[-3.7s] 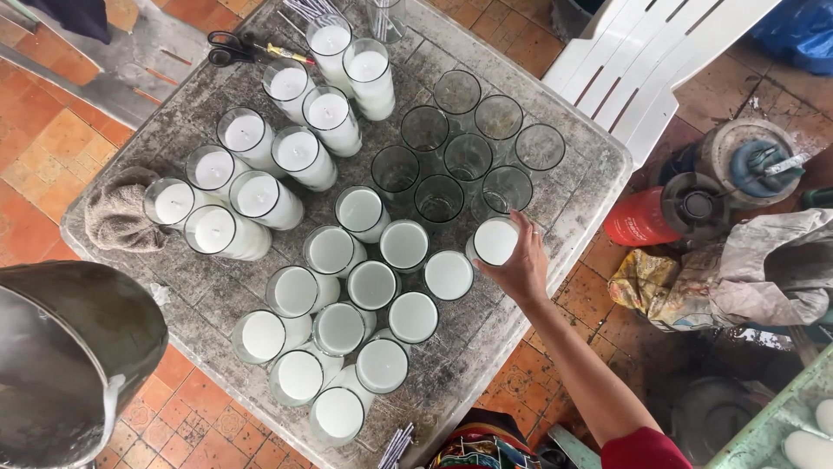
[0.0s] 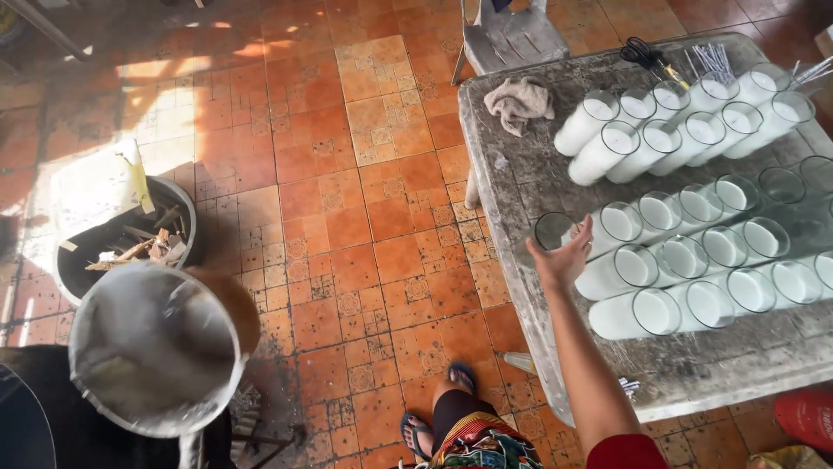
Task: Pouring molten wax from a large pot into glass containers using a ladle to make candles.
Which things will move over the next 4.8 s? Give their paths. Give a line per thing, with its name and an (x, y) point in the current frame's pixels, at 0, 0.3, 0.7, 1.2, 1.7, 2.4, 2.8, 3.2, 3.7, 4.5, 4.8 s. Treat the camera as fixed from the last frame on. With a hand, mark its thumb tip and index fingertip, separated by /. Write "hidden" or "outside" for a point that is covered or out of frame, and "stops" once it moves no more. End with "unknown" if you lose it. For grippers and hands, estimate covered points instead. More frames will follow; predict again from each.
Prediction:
tall glass candle container: (553, 236) (554, 223) (407, 182) (162, 179) (23, 223) outside outside outside outside outside outside
right hand: (528, 241)/(591, 215) (519, 228)/(576, 223) (391, 205)/(414, 155) (182, 188)/(173, 179) unknown

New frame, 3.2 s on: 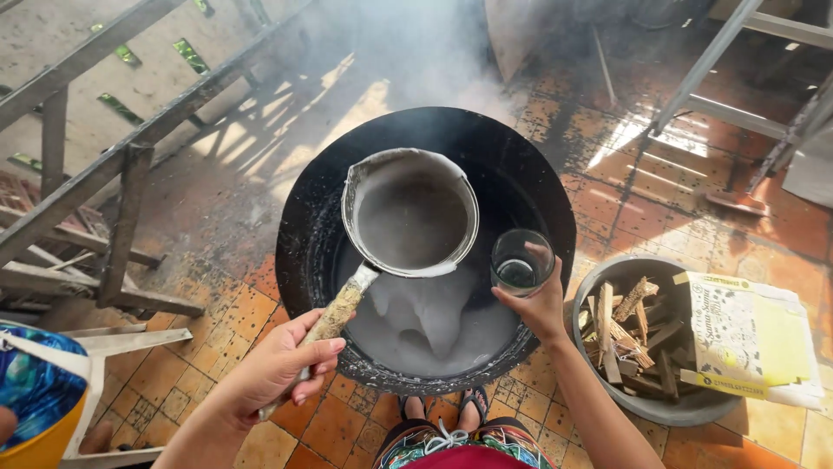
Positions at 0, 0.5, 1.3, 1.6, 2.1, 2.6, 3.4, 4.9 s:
metal ladle with wooden handle: (409, 215) (353, 206) (331, 185) (324, 183) (316, 177) (312, 172) (299, 171) (331, 189)
tall glass candle container: (522, 263) (452, 247) (429, 241) (430, 246) (431, 253) (427, 256) (423, 255) (423, 262)
left hand: (344, 343)/(355, 324) (281, 350)/(289, 339) (253, 345)/(265, 326) (241, 349)/(258, 324) (230, 357)/(246, 295) (229, 362)/(242, 294) (218, 372)/(232, 301) (241, 389)/(239, 310)
right hand: (495, 290)/(530, 250) (432, 278)/(461, 236) (410, 274)/(436, 228) (412, 280)/(438, 231) (413, 289)/(438, 241) (408, 292)/(434, 244) (404, 293)/(430, 242) (404, 299)/(431, 237)

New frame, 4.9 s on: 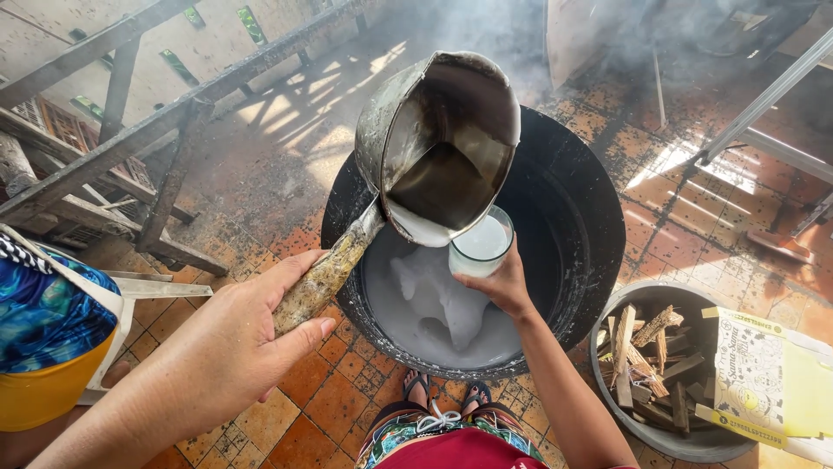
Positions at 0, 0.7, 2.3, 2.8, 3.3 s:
metal ladle with wooden handle: (437, 149) (443, 142) (462, 267) (483, 257) outside
tall glass candle container: (480, 244) (488, 250) outside hidden hidden
left hand: (332, 323)/(328, 253) (313, 316)/(340, 263) (394, 279)/(425, 265) (439, 281)/(439, 274) outside
right hand: (457, 277)/(491, 221) (465, 283)/(497, 225) outside unknown

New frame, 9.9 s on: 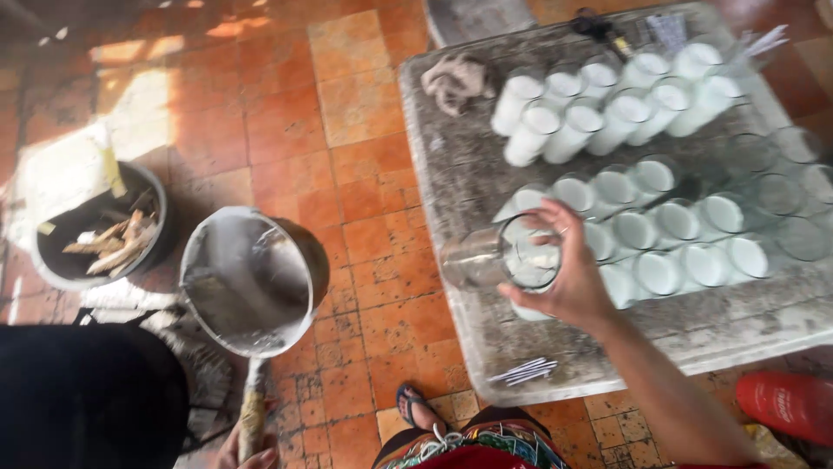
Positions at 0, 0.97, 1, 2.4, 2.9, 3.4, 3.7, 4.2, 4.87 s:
metal ladle with wooden handle: (254, 283) outside outside outside outside outside outside outside outside
tall glass candle container: (501, 257) outside outside outside outside outside outside outside outside
left hand: (275, 450)/(275, 399) outside outside outside/(4, 414) outside outside outside outside outside
right hand: (504, 290)/(542, 201) outside outside outside outside outside outside outside outside

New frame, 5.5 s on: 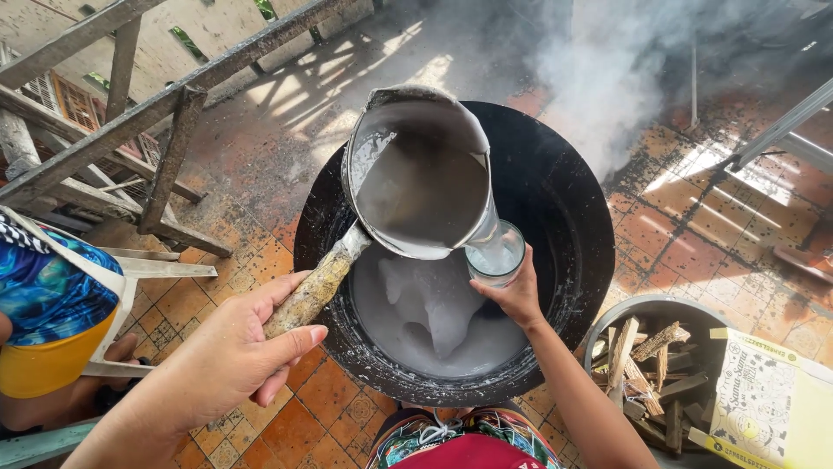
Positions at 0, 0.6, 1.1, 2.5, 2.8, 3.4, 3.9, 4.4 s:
metal ladle with wooden handle: (418, 172) (421, 170) (420, 166) (431, 172) (435, 172) (390, 169) (437, 260) (436, 179)
tall glass candle container: (495, 254) (496, 257) (491, 258) (487, 260) (494, 265) (589, 239) (612, 266) (576, 308)
left hand: (323, 335)/(340, 287) (321, 344)/(319, 278) (311, 351)/(311, 278) (312, 368)/(316, 286) (305, 366)/(324, 301) (313, 323)/(325, 281) (412, 324)/(405, 302) (404, 301)/(392, 266)
right hand: (472, 282)/(508, 238) (472, 285)/(506, 238) (466, 287)/(498, 239) (461, 288)/(495, 236) (465, 293)/(503, 234) (547, 278)/(590, 217) (559, 303)/(620, 246) (539, 337)/(579, 284)

